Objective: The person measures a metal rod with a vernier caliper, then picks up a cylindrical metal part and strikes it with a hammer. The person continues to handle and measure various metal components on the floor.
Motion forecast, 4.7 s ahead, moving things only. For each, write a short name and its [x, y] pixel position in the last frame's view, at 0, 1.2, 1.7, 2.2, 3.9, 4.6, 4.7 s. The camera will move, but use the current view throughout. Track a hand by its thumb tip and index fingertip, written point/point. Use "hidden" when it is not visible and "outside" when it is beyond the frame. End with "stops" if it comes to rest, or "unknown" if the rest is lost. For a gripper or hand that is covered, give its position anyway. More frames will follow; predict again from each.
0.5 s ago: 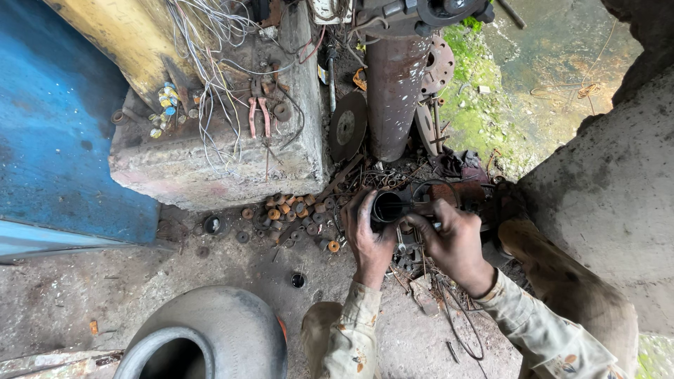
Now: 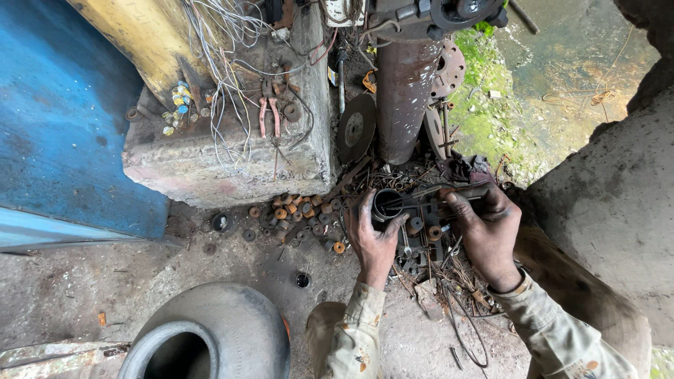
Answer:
small black cylindrical metal cup: [388, 206] [391, 205] [389, 202] [390, 199] [390, 202] [316, 238] [326, 254]
thin metal rod tool with dark handle: [427, 201] [522, 26] [497, 40] [481, 36] [496, 36] hidden hidden
left hand: [409, 214]/[372, 189] [413, 216]/[379, 191] [411, 215]/[376, 190] [410, 214]/[375, 191] [412, 212]/[377, 189] [329, 242]/[305, 231] [335, 254]/[314, 244]
right hand: [453, 196]/[456, 195] [547, 49]/[558, 63] [484, 75]/[512, 85] [474, 70]/[490, 88] [485, 74]/[504, 86] unknown

